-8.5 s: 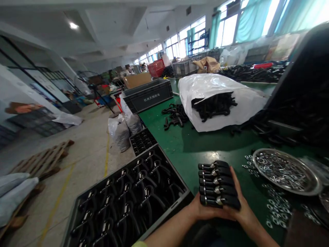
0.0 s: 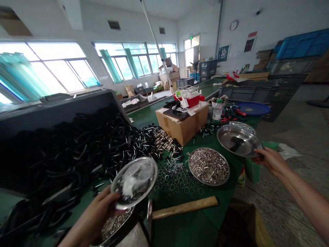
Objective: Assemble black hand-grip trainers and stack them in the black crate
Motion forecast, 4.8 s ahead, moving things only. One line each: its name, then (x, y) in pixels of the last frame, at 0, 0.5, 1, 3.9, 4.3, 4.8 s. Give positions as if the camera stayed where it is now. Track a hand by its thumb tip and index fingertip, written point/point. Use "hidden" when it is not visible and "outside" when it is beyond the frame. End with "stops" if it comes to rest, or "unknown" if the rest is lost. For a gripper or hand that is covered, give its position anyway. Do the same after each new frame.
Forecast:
small steel dish with plastic bag: (135, 182) (208, 136) hidden hidden hidden hidden
steel dish with a black piece: (239, 141) (237, 127) (212, 131) (210, 134) stops
wooden-handled hammer: (177, 209) (177, 209) (177, 209) (177, 209) (161, 221) (173, 241)
left hand: (122, 191)/(124, 185) (205, 136)/(204, 137) unknown
right hand: (253, 149)/(254, 149) (249, 136)/(251, 135) (223, 137)/(222, 135) unknown

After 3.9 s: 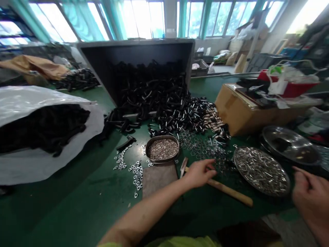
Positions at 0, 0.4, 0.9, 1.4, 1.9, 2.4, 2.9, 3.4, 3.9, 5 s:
wooden-handled hammer: (213, 183) (201, 179) (220, 202) stops
pile of thin metal rings: (206, 150) (206, 150) (206, 150) (205, 145) (201, 143) (201, 141) (204, 137) (198, 139) (197, 144) (187, 151)
pile of loose silver nuts: (131, 170) (131, 170) (131, 170) (131, 170) (131, 170) (131, 170) (131, 170) (131, 170) (131, 170) (139, 172)
left hand: (217, 174)/(217, 162) (179, 184)/(184, 182) (212, 190)/(214, 168) unknown

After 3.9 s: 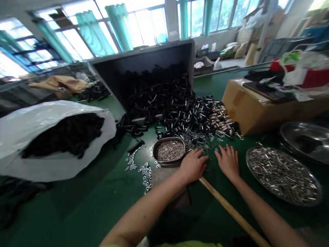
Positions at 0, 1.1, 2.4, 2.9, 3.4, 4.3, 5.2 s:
pile of thin metal rings: (202, 145) (199, 153) stops
pile of loose silver nuts: (141, 170) (148, 174) (147, 177) stops
left hand: (205, 165)/(208, 157) (138, 153)/(140, 147) (137, 176)/(140, 167) (138, 176)/(141, 168) (140, 177)/(143, 169) (143, 162)/(147, 155) (141, 177)/(140, 163)
right hand: (215, 150)/(216, 145) (173, 152)/(174, 153) (143, 162)/(146, 158) (149, 156)/(149, 152) (162, 155)/(164, 153) (153, 158)/(151, 156) (149, 167)/(151, 165)

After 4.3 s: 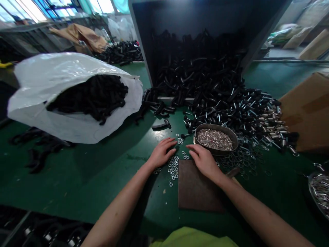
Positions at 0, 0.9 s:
left hand: (175, 150)/(178, 143) (169, 164)/(170, 149)
right hand: (191, 150)/(187, 147) (180, 157)/(181, 154)

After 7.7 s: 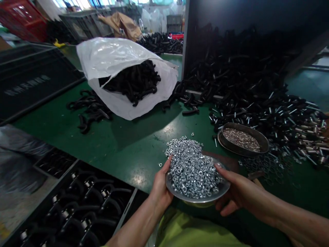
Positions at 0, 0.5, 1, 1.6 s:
steel dish of silver nuts: (197, 179) (199, 183) (200, 183) (201, 185)
right hand: (214, 163)/(207, 178) (216, 170)/(210, 181) (217, 170)/(211, 183) (217, 178)/(211, 182)

